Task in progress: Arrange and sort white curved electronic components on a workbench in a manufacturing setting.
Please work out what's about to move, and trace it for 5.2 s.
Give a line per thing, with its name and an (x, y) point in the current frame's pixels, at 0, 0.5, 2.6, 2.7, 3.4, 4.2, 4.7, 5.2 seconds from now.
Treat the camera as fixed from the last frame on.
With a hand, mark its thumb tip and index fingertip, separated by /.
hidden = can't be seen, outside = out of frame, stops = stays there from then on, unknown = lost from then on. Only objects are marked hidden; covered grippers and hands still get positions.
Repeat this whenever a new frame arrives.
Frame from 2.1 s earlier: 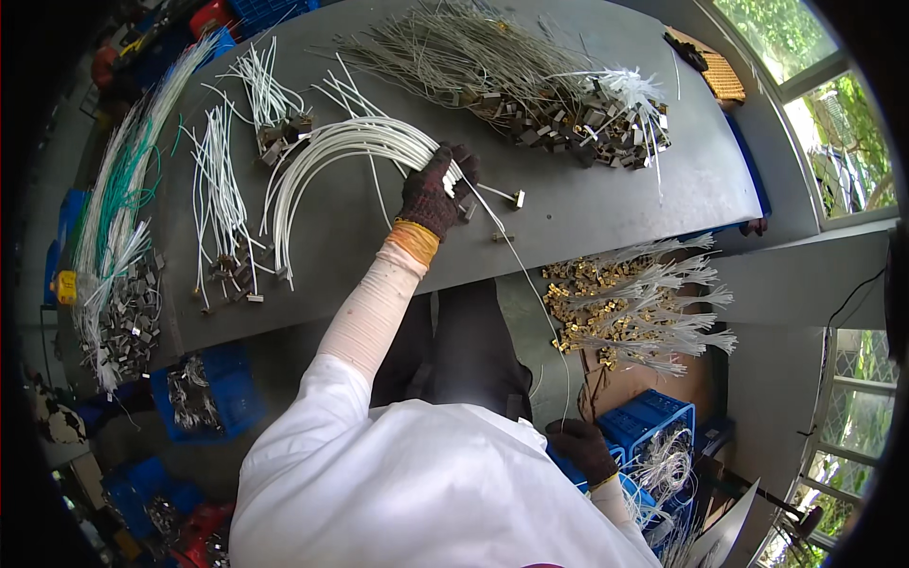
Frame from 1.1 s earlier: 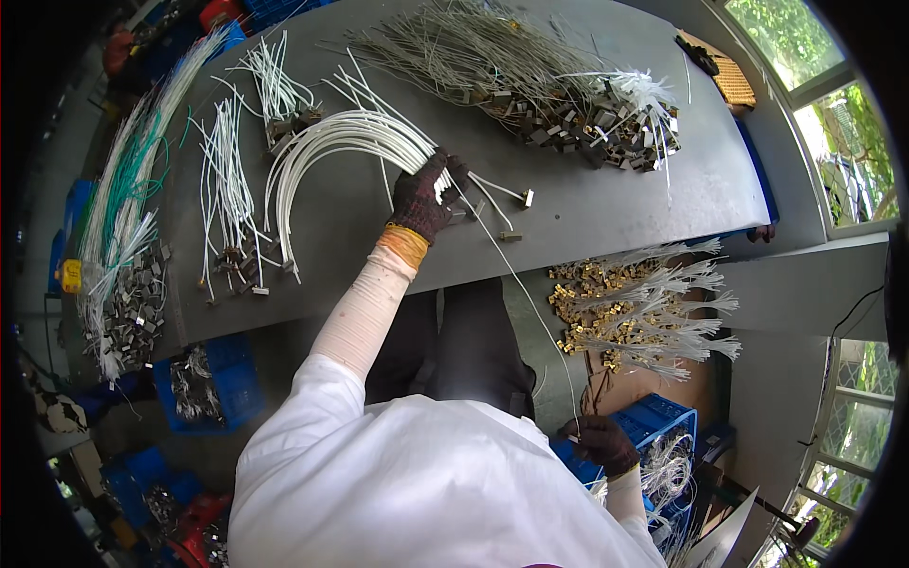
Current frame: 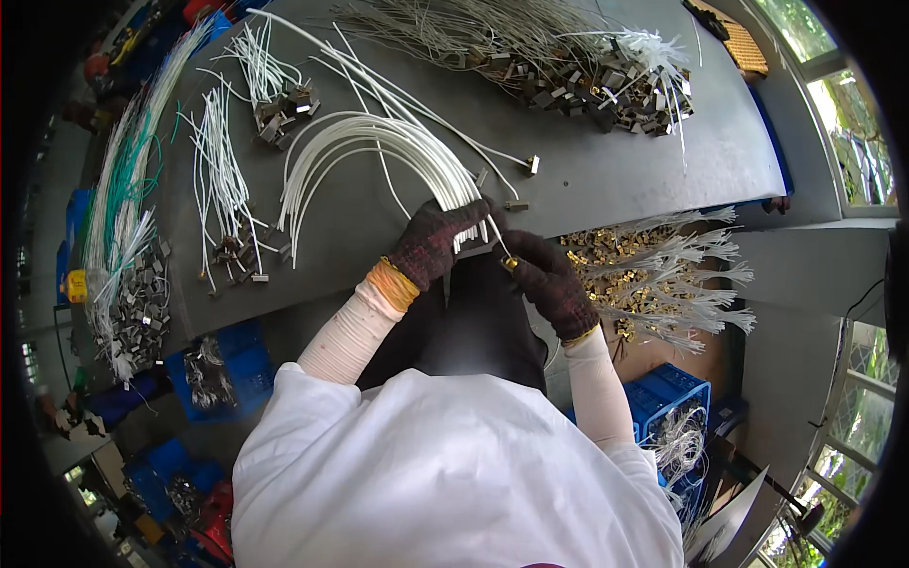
bundle of curved white tubes: (381, 131) (377, 114) (451, 124) (460, 127) (412, 99) (370, 113) (404, 130) (369, 146)
thin wire with metal end block: hidden hidden (572, 167) (574, 184) (577, 278) (563, 271) (527, 240) (432, 114)
left hand: (482, 212)/(490, 208) (480, 230)/(492, 198) (563, 223)/(562, 213) (572, 218)/(572, 211) (527, 138)/(533, 136) (482, 113)/(489, 109) (507, 195)/(519, 198) (464, 253)/(495, 227)
right hand: (516, 265)/(510, 238) (497, 210)/(496, 187) (569, 274)/(568, 276) (580, 285)/(574, 293) (568, 420)/(564, 417) (569, 431)/(565, 421) (577, 354)/(571, 350) (505, 240)/(498, 226)

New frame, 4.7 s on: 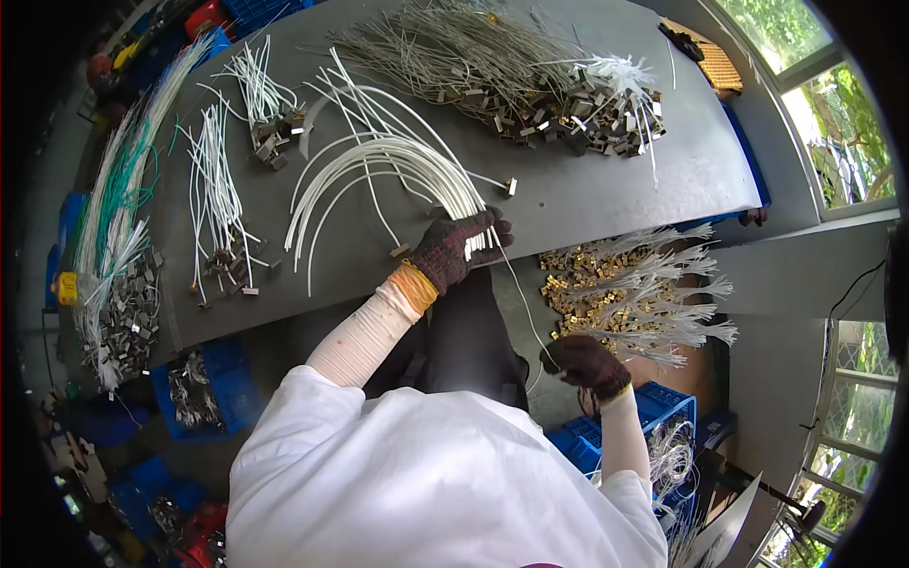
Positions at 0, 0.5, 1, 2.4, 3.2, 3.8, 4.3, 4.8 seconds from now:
bundle of curved white tubes: (391, 153) (358, 167) (338, 152) (343, 143) (360, 161) (329, 157) (345, 149) (367, 149)
thin wire with metal end block: (504, 256) (417, 139) hidden hidden hidden hidden hidden hidden
thin wire with metal end block: hidden hidden hidden (515, 289) (448, 190) (412, 116) (390, 101) (390, 101)
left hand: (485, 214)/(496, 216) (445, 269)/(474, 244) (419, 213)/(426, 219) (437, 145)/(442, 141) (466, 212)/(478, 209) (431, 219)/(435, 209) (436, 199)/(448, 207) (466, 198)/(475, 189)
right hand: (556, 364)/(550, 360) (483, 255)/(476, 242) (524, 129)/(525, 129) (573, 421)/(568, 418) (532, 345)/(528, 339) (482, 217)/(492, 192) (512, 135)/(521, 128) (508, 173)/(509, 163)

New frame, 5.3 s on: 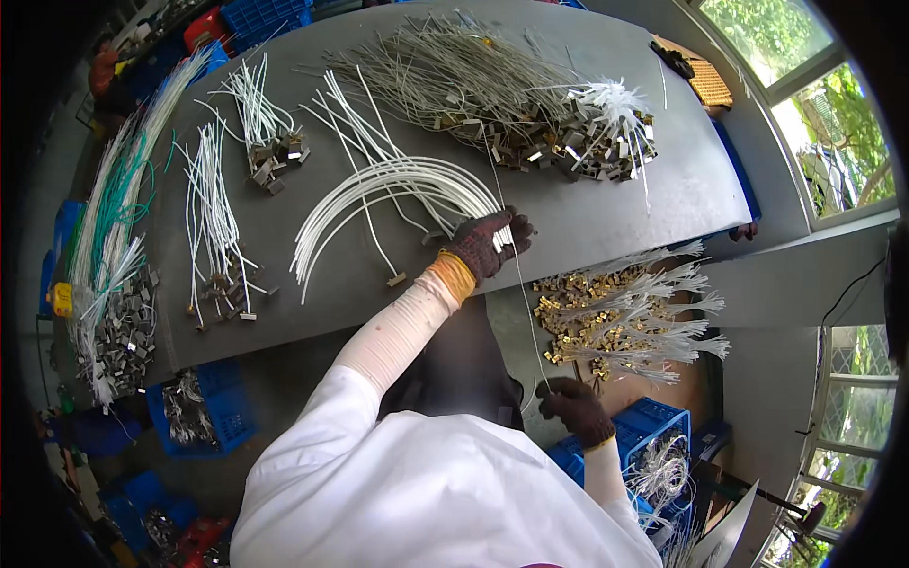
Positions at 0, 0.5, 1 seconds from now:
bundle of curved white tubes: (401, 175) (369, 159) (367, 169)
thin wire with metal end block: (520, 277) (521, 326) (496, 283)
left hand: (505, 213)/(513, 212) (472, 180)/(480, 177) (475, 209)/(485, 211)
right hand: (548, 396)/(543, 395) (562, 459)/(557, 452) (549, 429)/(543, 415)

